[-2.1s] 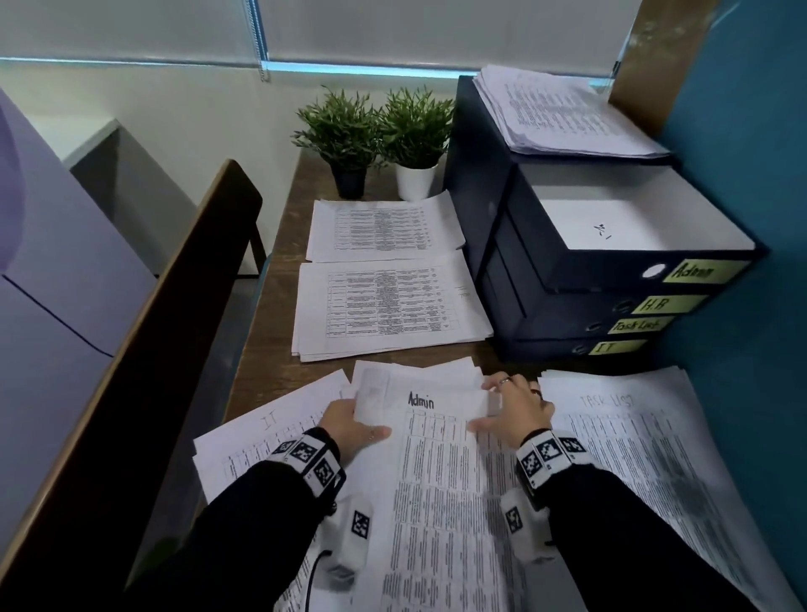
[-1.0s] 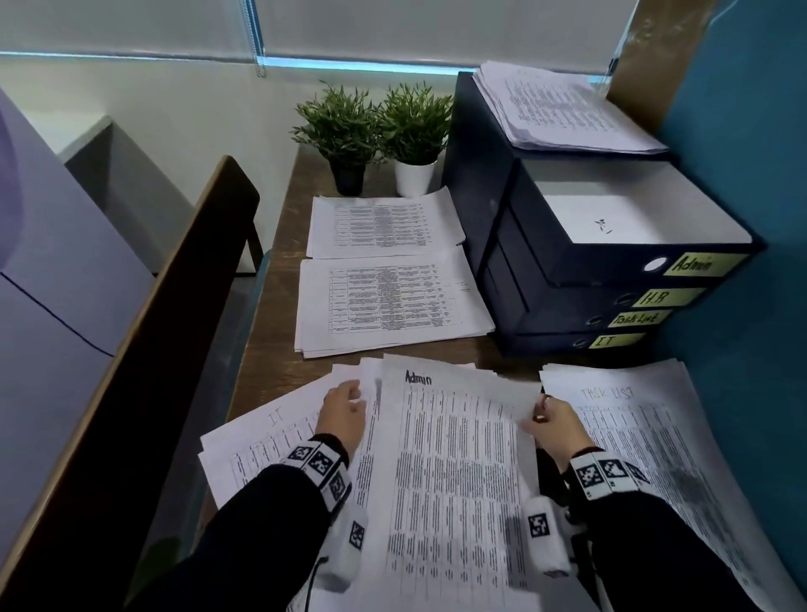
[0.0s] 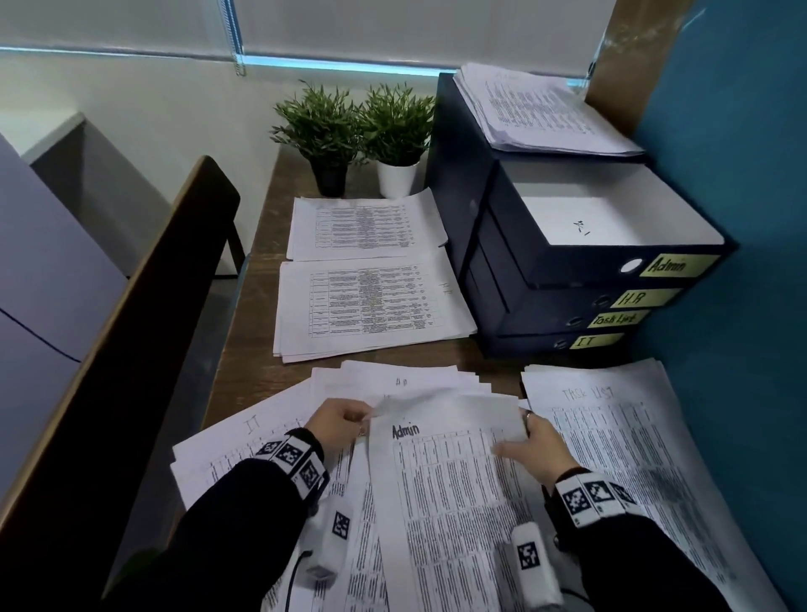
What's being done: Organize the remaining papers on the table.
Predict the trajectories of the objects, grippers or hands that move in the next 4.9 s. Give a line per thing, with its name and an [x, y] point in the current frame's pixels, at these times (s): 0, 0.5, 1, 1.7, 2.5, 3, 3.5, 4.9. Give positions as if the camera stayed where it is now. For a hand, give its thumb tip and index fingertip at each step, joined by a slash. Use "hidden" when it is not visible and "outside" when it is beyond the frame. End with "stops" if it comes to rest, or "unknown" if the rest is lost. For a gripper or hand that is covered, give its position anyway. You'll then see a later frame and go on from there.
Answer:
printed sheet headed Admin: [456, 517] [453, 533] [453, 529] [423, 486] [423, 486] [423, 486] [423, 486] hidden
bunch of printed sheets headed IT: [429, 401] [425, 420] [410, 402] [312, 445] [405, 259] [419, 279] [417, 231] [359, 372]
single printed sheet headed IT: [227, 452] [227, 452] [227, 452] [227, 452] [246, 500] [223, 439] [143, 326] hidden
left hand: [367, 438]/[380, 436] [356, 419]/[358, 380] [369, 395]/[365, 400] [243, 325]/[253, 316] [202, 450]/[193, 441] [191, 344]/[221, 329] [101, 234]/[113, 173] [336, 358]/[272, 230]
right hand: [493, 450]/[498, 435] [488, 473]/[484, 442] [484, 457]/[490, 439] [423, 381]/[464, 324] [479, 258]/[484, 271] [483, 289]/[482, 302] [509, 228]/[514, 253] [420, 309]/[403, 299]

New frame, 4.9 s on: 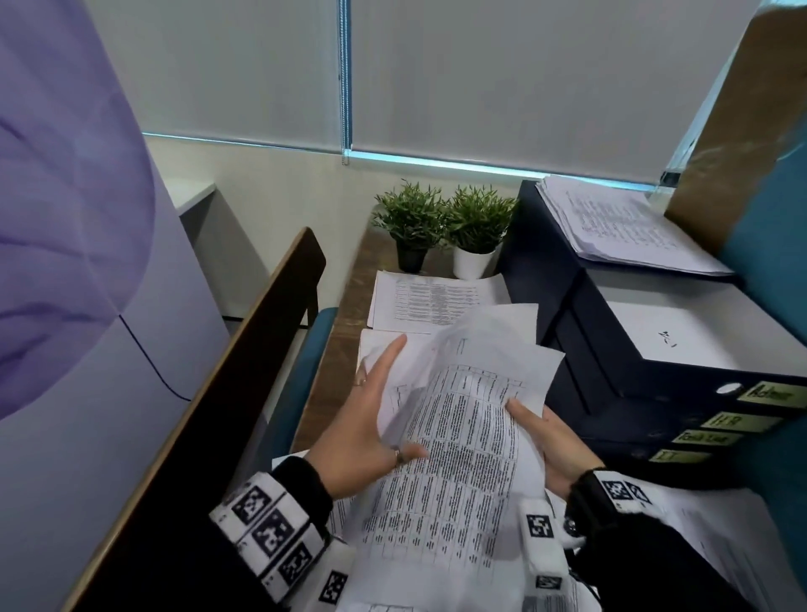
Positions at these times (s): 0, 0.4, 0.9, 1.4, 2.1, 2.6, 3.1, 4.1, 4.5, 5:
bunch of printed sheets headed IT: [454, 461] [454, 453] [490, 567] [510, 569] [507, 566] [496, 565] [492, 551] [488, 551] [485, 551] [484, 546]
left hand: [446, 448]/[410, 329] [412, 387]/[373, 285] [388, 487]/[382, 476] [450, 540]/[444, 534] [412, 476]/[421, 471] [353, 503]/[370, 487] [338, 493]/[345, 439] [390, 499]/[407, 495] [364, 477]/[353, 455] [349, 503]/[384, 480]
right hand: [508, 404]/[488, 389] [510, 408]/[481, 390] [546, 537]/[555, 533] [559, 573]/[563, 552] [558, 565]/[562, 545] [546, 532]/[549, 522] [537, 542]/[535, 522] [533, 541]/[532, 531] stops

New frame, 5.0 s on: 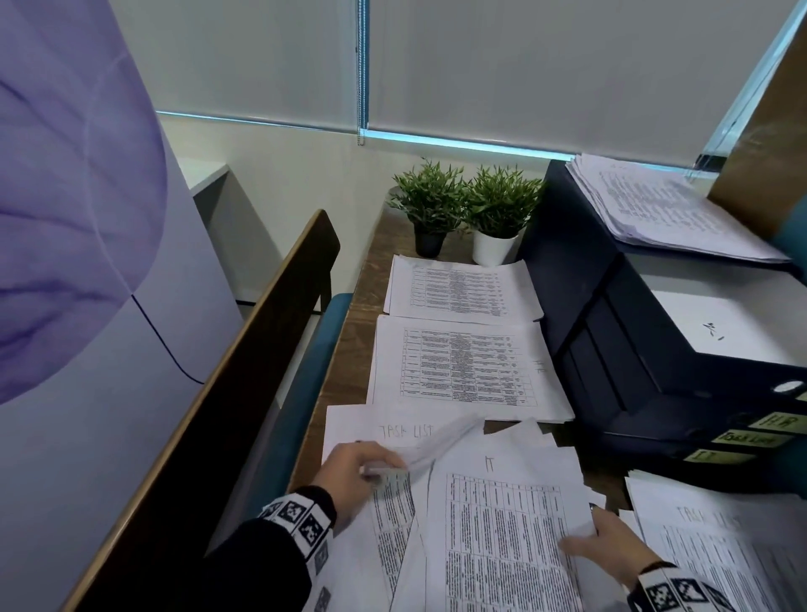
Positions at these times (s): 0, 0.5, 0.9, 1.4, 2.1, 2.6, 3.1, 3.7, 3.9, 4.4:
bunch of printed sheets headed IT: [507, 543] [514, 541] [440, 418] [522, 525] [521, 567] [557, 552] [580, 556] [573, 539] [569, 537] [566, 555]
printed sheet headed TASK LIST in orange: [378, 429] [375, 459] [373, 484] [370, 515] [344, 431] [376, 514] [349, 490] [325, 472] stops
printed sheet headed Task list in black: hidden hidden hidden hidden hidden hidden hidden [411, 489] [386, 482] [382, 474]
left hand: [368, 495]/[404, 472] [352, 432]/[361, 426] [305, 298]/[328, 299] [338, 457]/[346, 449] [381, 477]/[377, 471] [355, 473]/[359, 460] [411, 487]/[395, 456] [421, 484]/[379, 458] [384, 490]/[321, 429] [403, 505]/[396, 479]
right hand: [557, 544]/[556, 527] [562, 540]/[560, 529] [520, 386]/[504, 364] [566, 469]/[572, 442] [580, 558]/[571, 519] [626, 515]/[623, 487] [659, 523]/[654, 493] [646, 508]/[643, 481] [642, 506]/[636, 482] [635, 515]/[633, 487]

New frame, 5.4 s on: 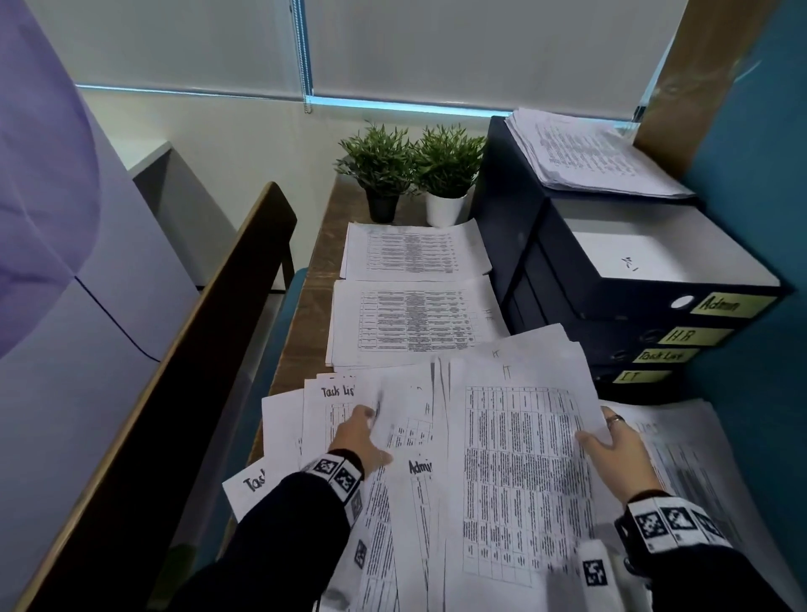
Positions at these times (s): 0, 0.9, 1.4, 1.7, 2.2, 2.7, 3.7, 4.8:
bunch of printed sheets headed IT: [520, 473] [528, 398] [511, 331] [476, 339] [496, 352] [495, 341] [448, 348] [421, 240]
left hand: [392, 461]/[378, 419] [361, 424]/[349, 418] [436, 315]/[420, 287] [435, 348]/[426, 332] [447, 393]/[443, 375] [446, 361]/[436, 352] [319, 331]/[345, 336] [367, 406]/[353, 348]
right hand: [582, 434]/[579, 416] [591, 370]/[591, 357] [591, 310]/[595, 288] [496, 377]/[504, 357] [504, 416]/[501, 398] [544, 397]/[548, 365] [511, 366]/[506, 366] [441, 270]/[433, 274]

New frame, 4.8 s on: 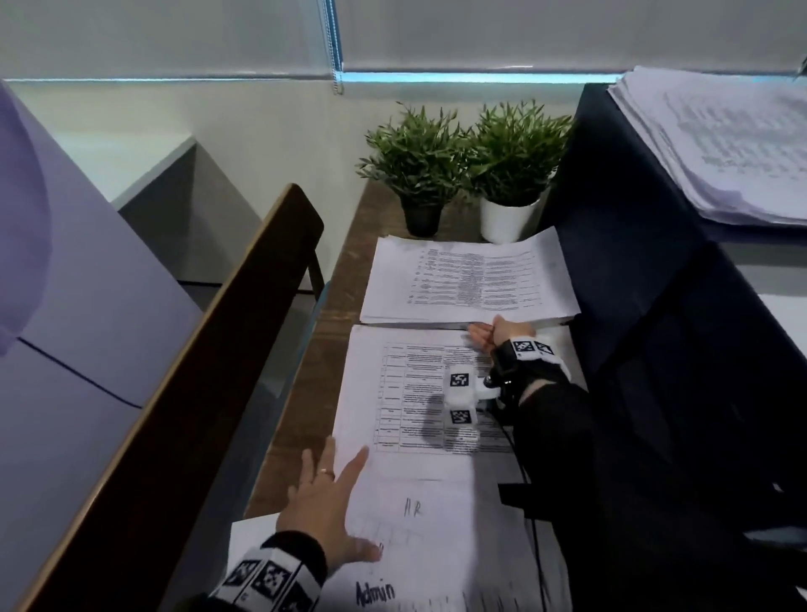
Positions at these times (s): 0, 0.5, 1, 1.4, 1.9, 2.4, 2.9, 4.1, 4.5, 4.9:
printed sheet headed Admin: [435, 596] [435, 596] outside outside outside outside outside outside outside outside
bunch of printed sheets headed IT: [469, 278] [459, 309] stops
printed sheet headed TASK LIST in orange: [250, 540] [250, 540] [250, 540] [250, 540] [250, 540] [250, 540] [250, 540] [250, 540] outside outside
printed sheet headed HR: [422, 511] [422, 511] [422, 511] [422, 511] [448, 515] [492, 538] [541, 526] [520, 530] [526, 535] [518, 521]
left hand: [377, 551]/[364, 443] [344, 511]/[326, 465] outside [327, 593]/[350, 584] [382, 605]/[383, 598] outside/[439, 590] [394, 568]/[397, 541] outside [328, 576]/[327, 568] outside
right hand: [496, 317]/[484, 323] [543, 429]/[525, 429] outside outside outside outside outside outside/[622, 611] outside outside/[627, 593]

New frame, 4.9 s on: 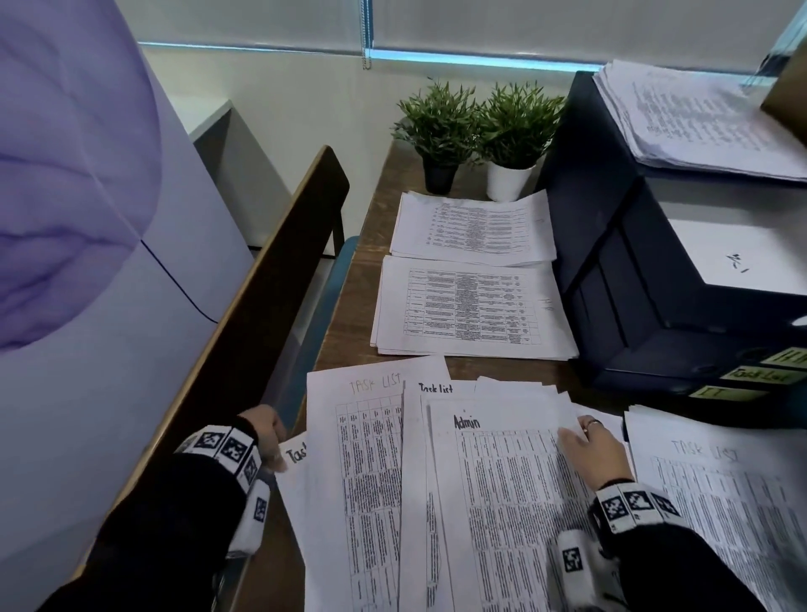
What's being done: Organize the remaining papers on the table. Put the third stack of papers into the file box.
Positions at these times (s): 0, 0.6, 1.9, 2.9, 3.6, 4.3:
printed sheet headed Admin: [511, 505] [516, 504] [577, 382] outside [743, 105] [736, 124]
printed sheet headed Task list in black: [294, 486] [285, 464] hidden hidden hidden [311, 411]
printed sheet headed TASK LIST in orange: [359, 480] [355, 474] hidden hidden hidden [371, 504]
printed sheet headed HR: [507, 389] [508, 388] hidden hidden [513, 472] [513, 472]
left hand: [281, 469]/[281, 448] [304, 401]/[304, 391] [507, 345]/[525, 317] [672, 87]/[694, 68] [701, 125]/[644, 97] [464, 390]/[448, 369]
right hand: [566, 431]/[577, 419] [572, 430]/[584, 414] [701, 357]/[728, 307] outside [795, 140]/outside [586, 416]/[579, 423]

